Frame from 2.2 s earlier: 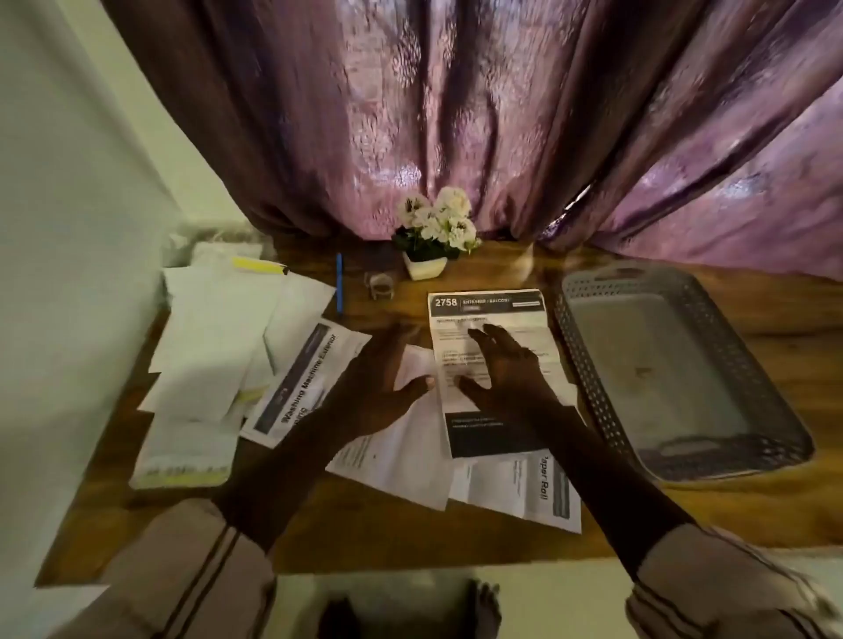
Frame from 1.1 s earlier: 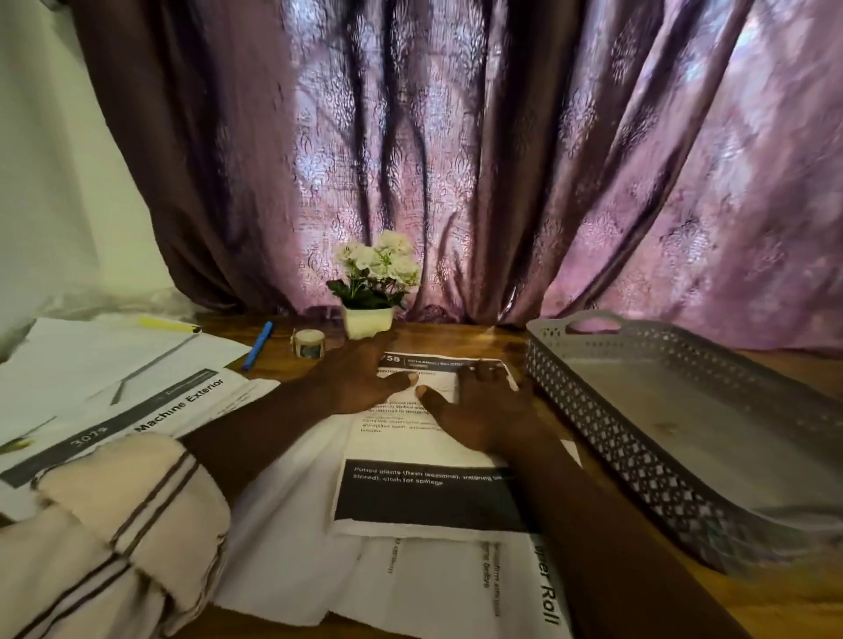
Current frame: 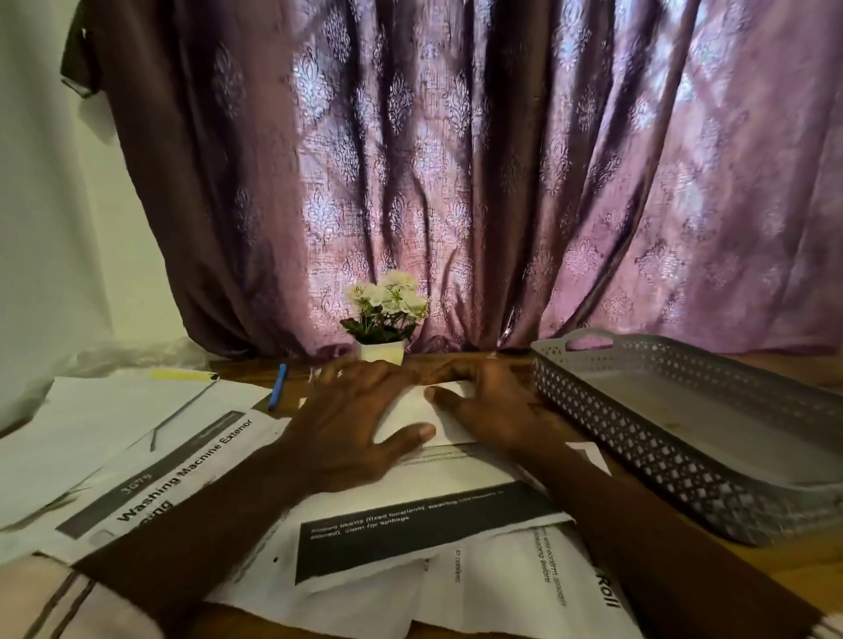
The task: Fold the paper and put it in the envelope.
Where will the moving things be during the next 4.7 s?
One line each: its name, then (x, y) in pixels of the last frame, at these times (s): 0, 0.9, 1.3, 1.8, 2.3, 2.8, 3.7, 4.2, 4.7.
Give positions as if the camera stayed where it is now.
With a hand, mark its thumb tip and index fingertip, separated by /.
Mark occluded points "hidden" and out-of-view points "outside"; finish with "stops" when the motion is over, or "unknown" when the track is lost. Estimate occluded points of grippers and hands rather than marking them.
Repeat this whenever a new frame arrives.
printed sheet with black bands (2758): (424, 474) (369, 469) (367, 465) (406, 431) (391, 442) (397, 441) (376, 447) (360, 453) (359, 454)
white envelope with yellow strip: (99, 422) (99, 422) (99, 422) (99, 422) (99, 422) (99, 422) (99, 422) (99, 422) (166, 358)
left hand: (427, 425)/(424, 374) (368, 372)/(354, 383) (401, 389)/(365, 368) (422, 424)/(395, 389) (411, 411)/(379, 390) (390, 430)/(386, 416) (337, 430)/(325, 436) (211, 405)/(179, 383) (148, 378)/(127, 379)
right hand: (430, 390)/(424, 382) (442, 378)/(444, 382) (430, 363)/(407, 382) (434, 401)/(429, 368) (424, 388)/(425, 372) (428, 414)/(422, 414) (398, 428)/(402, 437) (390, 429)/(384, 431) (385, 430)/(380, 433)

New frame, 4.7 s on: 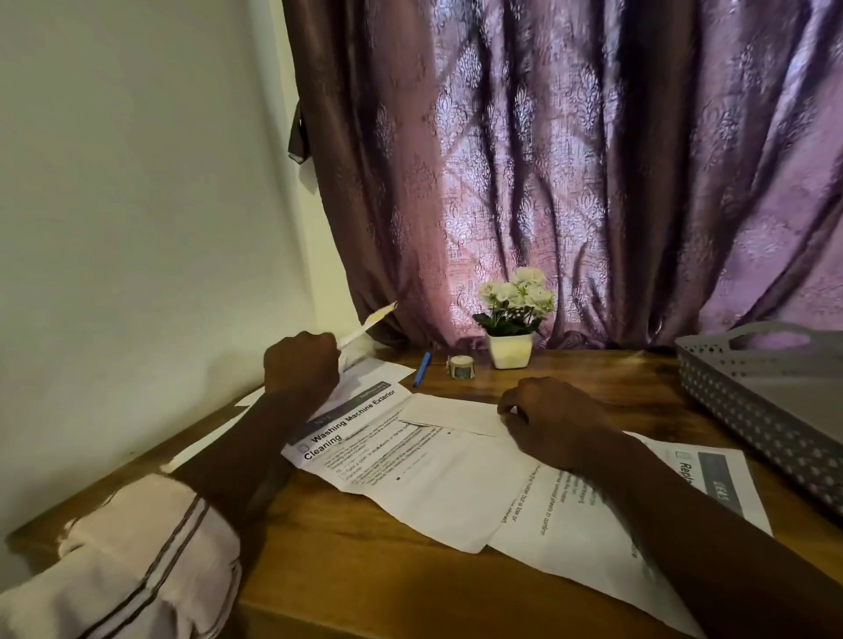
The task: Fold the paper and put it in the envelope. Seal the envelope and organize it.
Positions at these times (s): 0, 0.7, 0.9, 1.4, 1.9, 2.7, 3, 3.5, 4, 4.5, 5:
white envelope with yellow strip: (345, 340) (506, 382) (534, 350) (593, 355) (517, 360) (447, 406) (469, 395) (487, 393) (475, 393) (475, 386) (505, 385)
left hand: (334, 352)/(323, 352) (487, 382)/(511, 366) (496, 353)/(503, 323) (480, 388)/(505, 380) (484, 361)/(493, 343) (460, 394)/(480, 354) (470, 381)/(478, 374) (497, 378)/(489, 390) (466, 368)/(504, 385) (480, 369)/(501, 367) (454, 387)/(460, 366)
right hand: (503, 409)/(499, 412) (553, 373)/(549, 366) (580, 356)/(591, 343) (638, 330)/(689, 319) (608, 349)/(657, 324) (478, 459)/(486, 362) (493, 435)/(506, 352) (490, 438)/(501, 352) (491, 448)/(492, 358) (489, 434)/(506, 341) (512, 404)/(535, 333)

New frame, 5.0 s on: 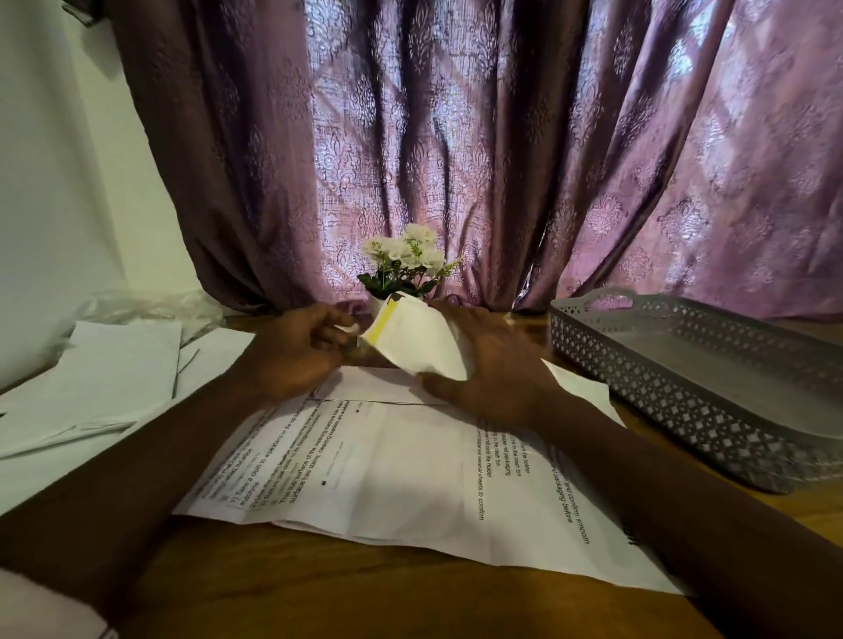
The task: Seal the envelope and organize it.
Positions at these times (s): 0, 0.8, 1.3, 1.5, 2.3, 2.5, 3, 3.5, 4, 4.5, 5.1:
printed sheet with black bands (2758): (369, 386) (298, 281) (295, 347) (301, 365) (336, 354) (346, 339) (347, 352) hidden hidden hidden hidden
white envelope with yellow strip: (472, 362) (469, 358) (480, 371) (470, 371) (471, 376) (466, 371) (469, 370) (472, 371) (475, 378) (437, 398) (445, 401)
left hand: (347, 360)/(354, 334) (269, 287)/(263, 292) (279, 328)/(262, 341) (278, 348)/(276, 349) (332, 346)/(328, 335) (357, 332)/(349, 314) (357, 340)/(349, 326) (383, 320)/(375, 317) (405, 365)/(383, 312) (363, 374)/(330, 365) (342, 378)/(348, 352)
right hand: (420, 375)/(439, 296) (423, 373)/(446, 290) (412, 396)/(421, 307) (402, 406)/(406, 313) (394, 397)/(404, 315) (392, 394)/(403, 312) (392, 395)/(403, 309) (395, 397)/(403, 310) (392, 406)/(397, 315) (393, 409)/(391, 370) (392, 409)/(392, 370)

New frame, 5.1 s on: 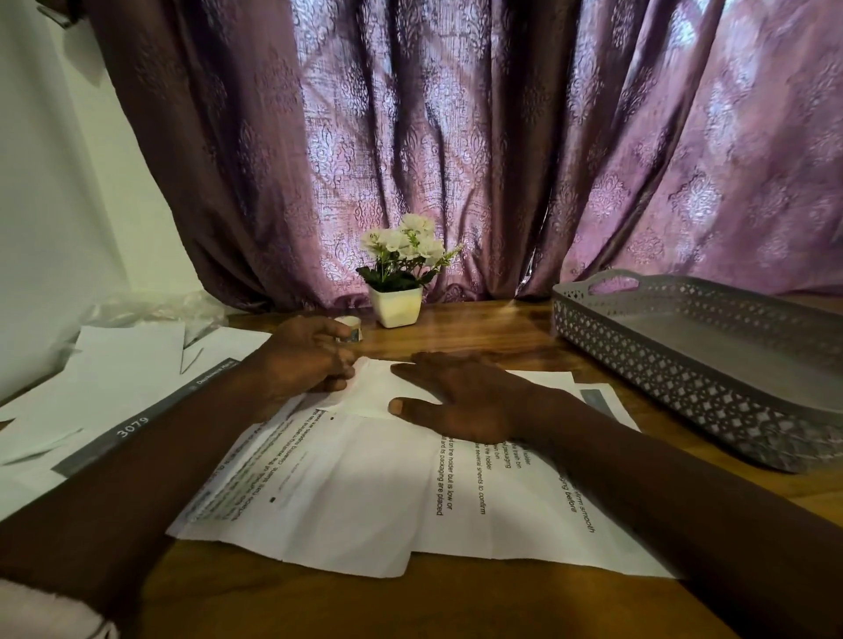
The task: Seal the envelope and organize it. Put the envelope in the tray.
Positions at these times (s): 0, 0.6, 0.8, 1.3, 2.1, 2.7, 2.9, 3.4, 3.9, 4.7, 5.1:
white envelope with yellow strip: (448, 391) (426, 390) (425, 388) (439, 343) (394, 385) (405, 386) (410, 385) (397, 388) (403, 388) (420, 399) (420, 399)
small roll of stamps: (348, 328) (348, 328) (348, 328) (348, 328) (348, 328) (348, 328) (348, 328) (348, 328) (350, 328) (432, 347) (444, 357)
left hand: (343, 372)/(349, 346) (376, 406)/(377, 358) (380, 416)/(378, 357) (354, 356)/(332, 260) (382, 394)/(392, 355) (389, 394)/(404, 350) (436, 405)/(429, 364) (405, 371)/(372, 356) (362, 331)/(358, 306) (437, 370)/(433, 300) (431, 342)/(435, 336)
right hand: (394, 401)/(393, 362) (401, 381)/(412, 359) (417, 383)/(444, 359) (418, 324)/(448, 301) (394, 390)/(405, 381) (411, 383)/(423, 349) (422, 386)/(423, 352) (413, 381)/(419, 352) (420, 364)/(442, 370) (443, 349)/(432, 323) (448, 347)/(437, 331)

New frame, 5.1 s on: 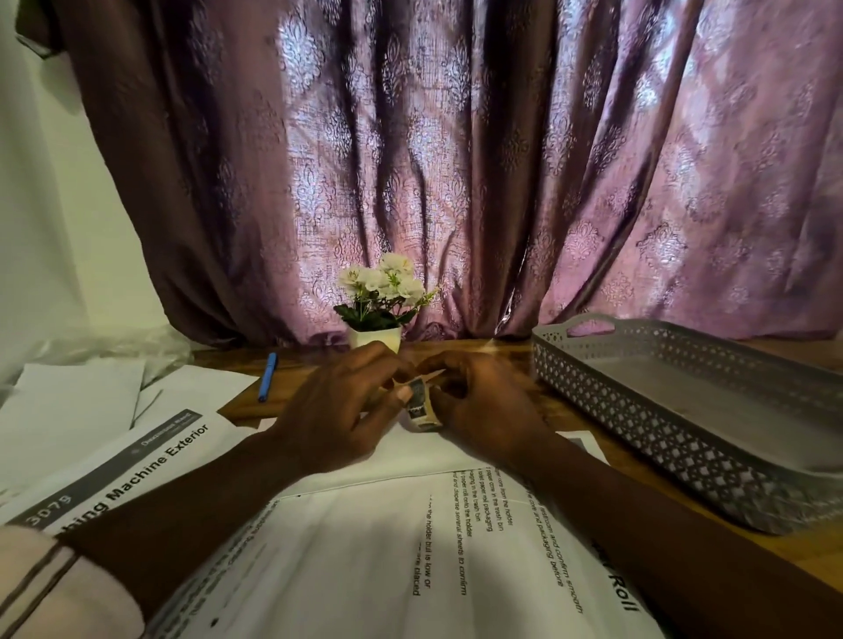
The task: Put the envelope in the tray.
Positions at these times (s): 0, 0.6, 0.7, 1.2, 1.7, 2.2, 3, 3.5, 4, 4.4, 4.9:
small roll of stamps: (423, 403) (451, 388) (453, 384) (396, 383) hidden hidden hidden hidden hidden hidden hidden
single small stamp: hidden (396, 378) (381, 366) (376, 355) (408, 359) (433, 374) (468, 404) stops
left hand: (409, 389)/(413, 382) (388, 372)/(379, 375) (375, 361)/(367, 368) (367, 350)/(363, 352) (396, 370)/(392, 372) (413, 392)/(409, 361) (423, 420)/(422, 416) stops
right hand: (426, 392)/(415, 376) (457, 376)/(448, 380) (460, 372)/(447, 374) (391, 364)/(400, 374) (417, 358)/(413, 335) (438, 381)/(434, 366) (477, 409)/(473, 399) (476, 409)/(468, 401) (471, 410)/(459, 396) (479, 419)/(466, 397) (471, 411)/(471, 396)

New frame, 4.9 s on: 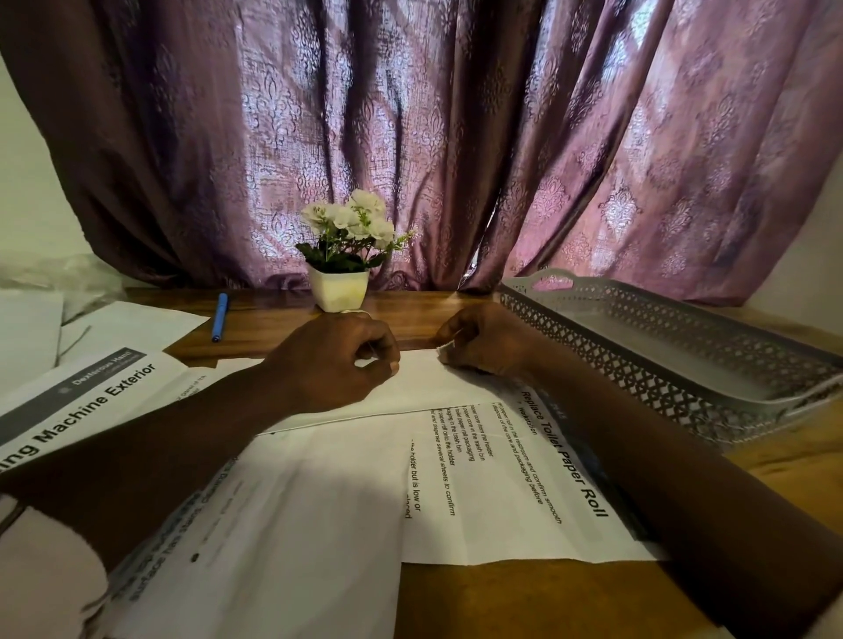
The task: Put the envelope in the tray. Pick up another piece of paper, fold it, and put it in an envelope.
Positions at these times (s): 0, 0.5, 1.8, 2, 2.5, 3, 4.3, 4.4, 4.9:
right hand: (442, 356)/(441, 342) (446, 360)/(445, 323) (438, 362)/(447, 324) (439, 361)/(447, 327) (442, 357)/(447, 350) (444, 358)/(431, 353) (452, 366)/(445, 360) (456, 363)/(447, 362) (452, 369)/(434, 354)

